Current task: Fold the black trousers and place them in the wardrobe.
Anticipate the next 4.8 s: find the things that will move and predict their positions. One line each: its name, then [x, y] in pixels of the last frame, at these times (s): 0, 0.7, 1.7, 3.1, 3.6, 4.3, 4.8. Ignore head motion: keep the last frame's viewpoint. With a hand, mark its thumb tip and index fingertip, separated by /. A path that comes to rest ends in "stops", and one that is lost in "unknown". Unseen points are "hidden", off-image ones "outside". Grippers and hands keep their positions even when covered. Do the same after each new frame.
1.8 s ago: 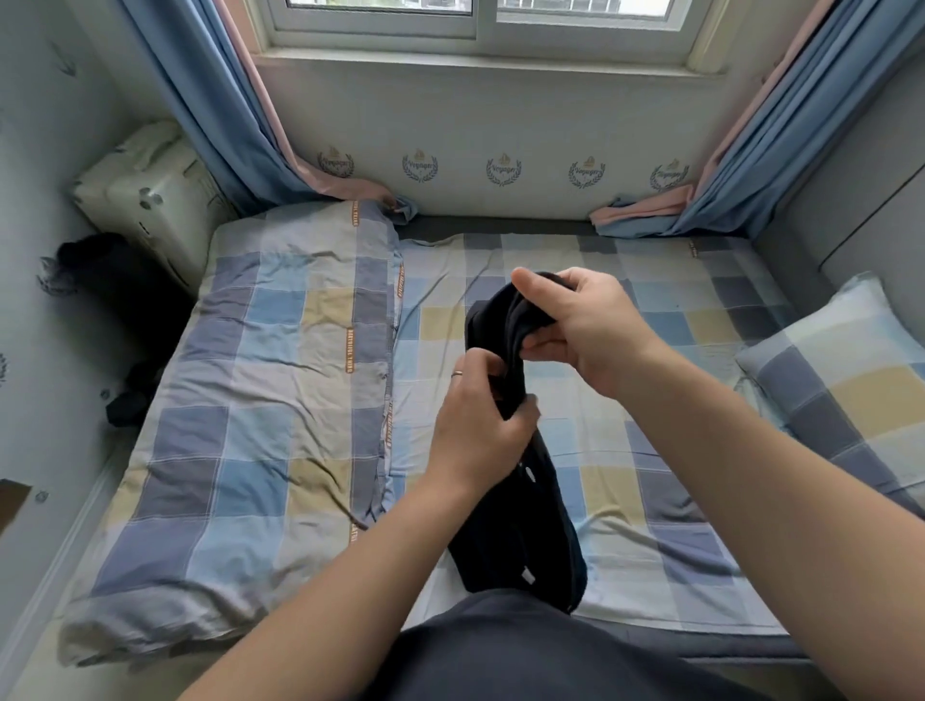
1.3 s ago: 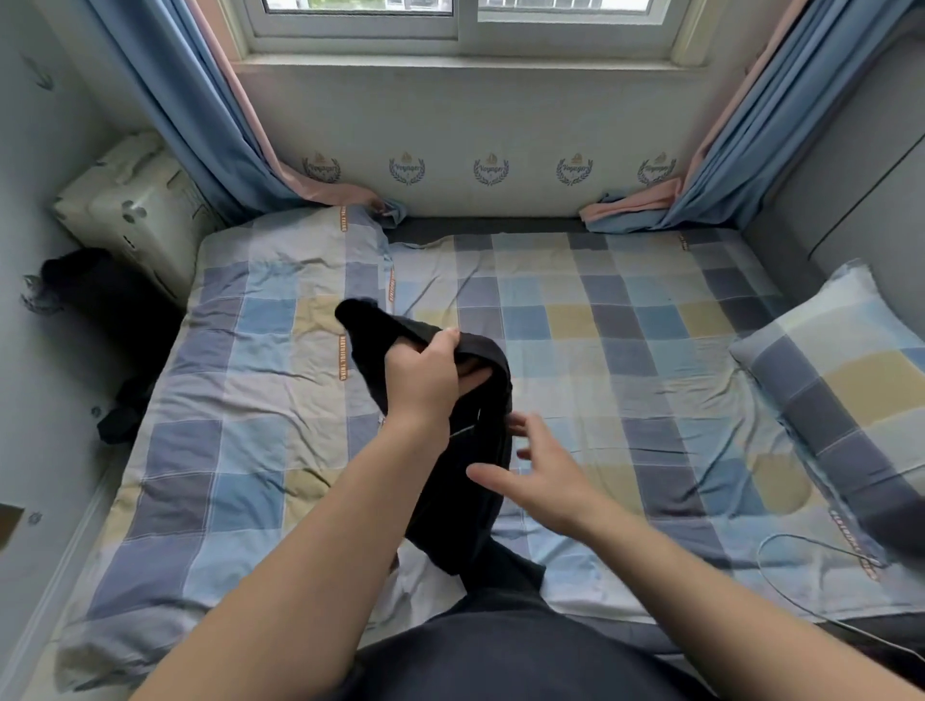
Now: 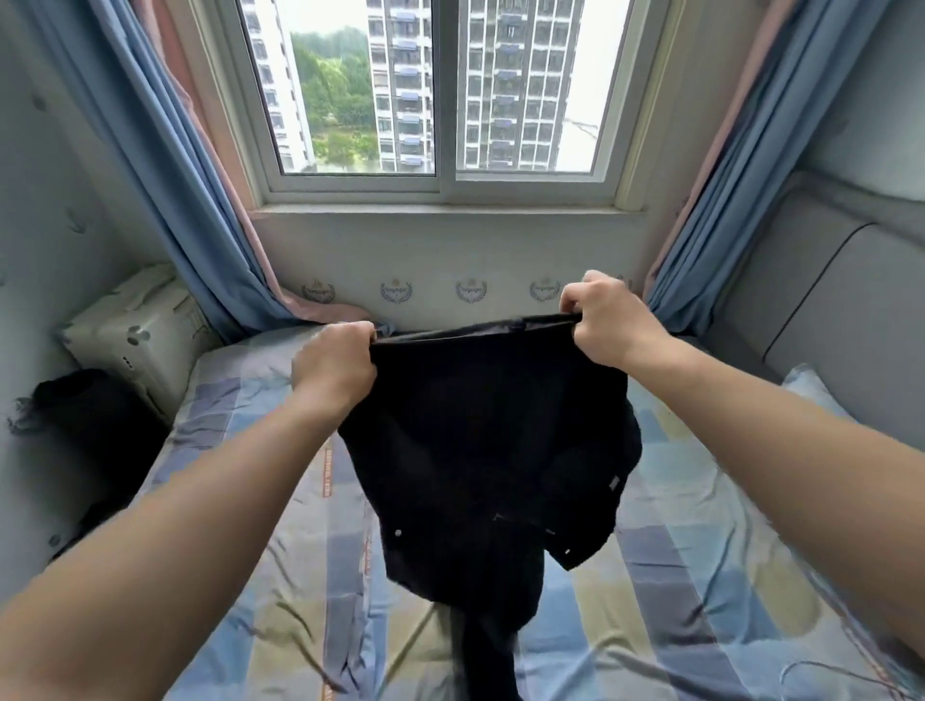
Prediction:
black trousers: [488, 463] [463, 223] [431, 115] [434, 114] [444, 115] [363, 128] [441, 367]
left hand: [352, 357]/[368, 352] outside outside outside outside unknown
right hand: [591, 318]/[566, 316] outside outside outside outside unknown

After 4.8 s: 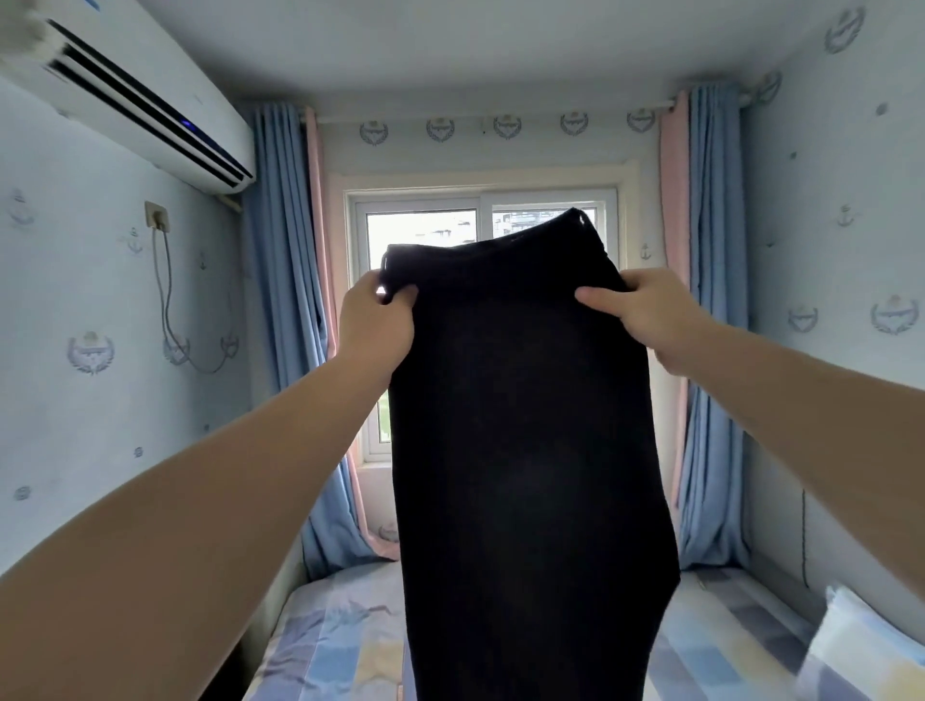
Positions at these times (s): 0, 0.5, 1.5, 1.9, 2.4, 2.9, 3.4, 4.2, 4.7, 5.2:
black trousers: [528, 484] [509, 585] outside outside outside outside outside outside outside outside
left hand: [405, 285]/[411, 273] [381, 418]/[382, 408] [339, 632]/[335, 645] outside outside outside outside outside outside outside
right hand: [576, 289]/[580, 292] [525, 420]/[530, 418] [413, 625]/[413, 632] outside outside outside outside outside outside outside

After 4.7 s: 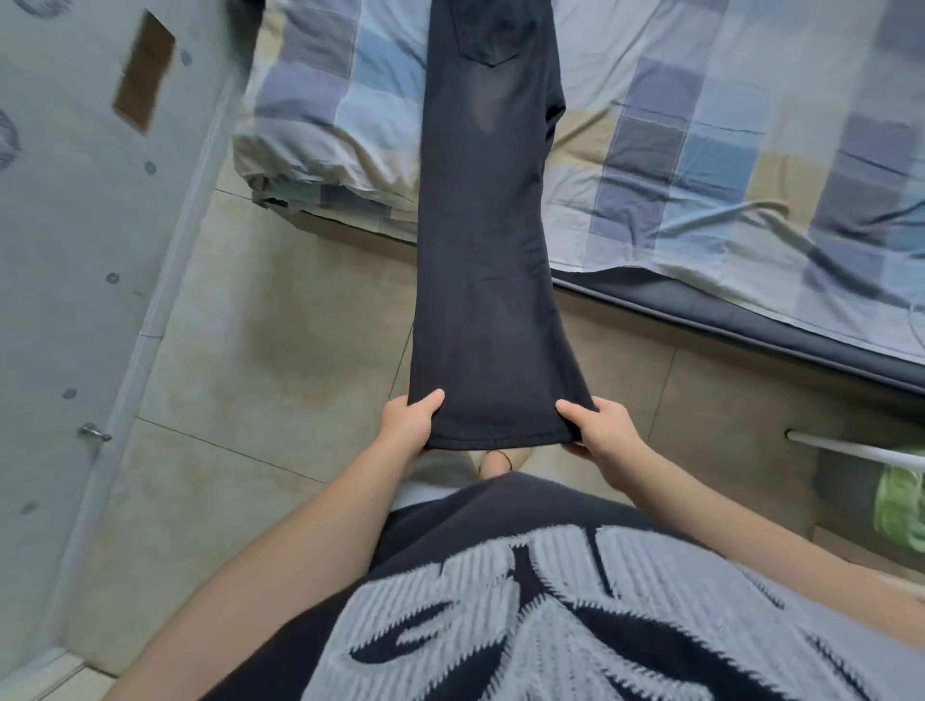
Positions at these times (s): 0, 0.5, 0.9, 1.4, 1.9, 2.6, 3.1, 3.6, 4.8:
black trousers: [487, 231] [490, 143] [480, 68] [487, 26] [491, 55] [494, 54] [490, 64] [478, 102] [492, 94]
left hand: [442, 393]/[440, 397] [429, 235]/[427, 249] [395, 47]/[399, 53] outside outside [466, 122]/[426, 119] [451, 142]/[436, 155] [427, 174]/[413, 187] [489, 98]/[476, 61]
right hand: [557, 404]/[557, 407] [578, 240]/[580, 246] [560, 32]/[555, 46] outside outside [529, 131]/[533, 147] [530, 141]/[535, 160] [529, 177]/[533, 195] [526, 94]/[540, 85]

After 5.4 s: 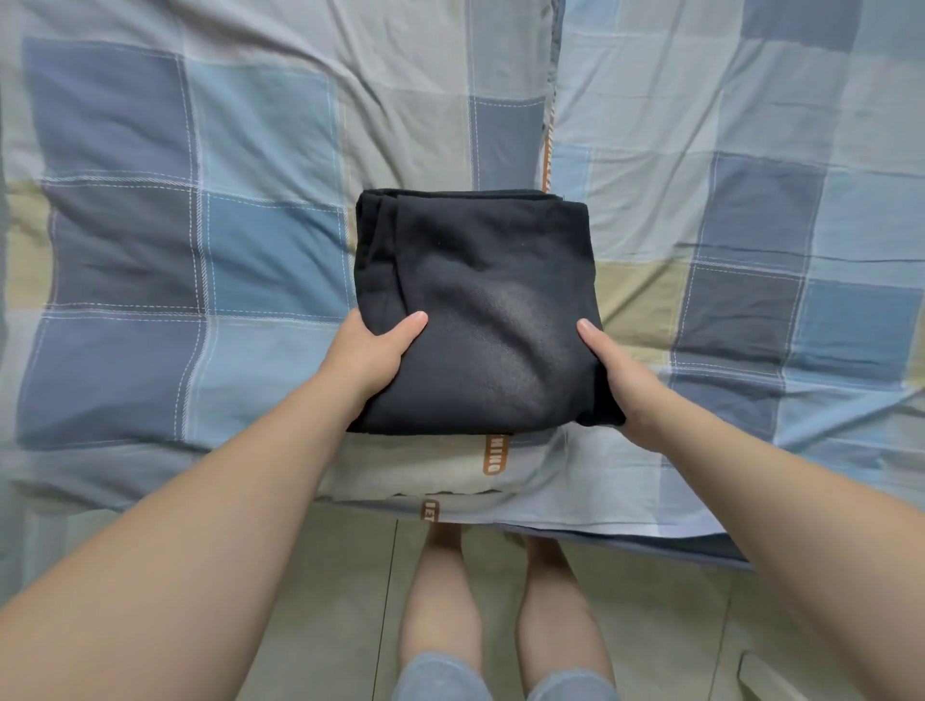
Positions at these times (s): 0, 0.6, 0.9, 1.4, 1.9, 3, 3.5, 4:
black trousers: [481, 314] [526, 576] outside hidden hidden hidden hidden outside
left hand: [423, 312]/[391, 310] [440, 511]/[415, 503] outside unknown
right hand: [571, 324]/[553, 349] [625, 565]/[599, 575] outside unknown

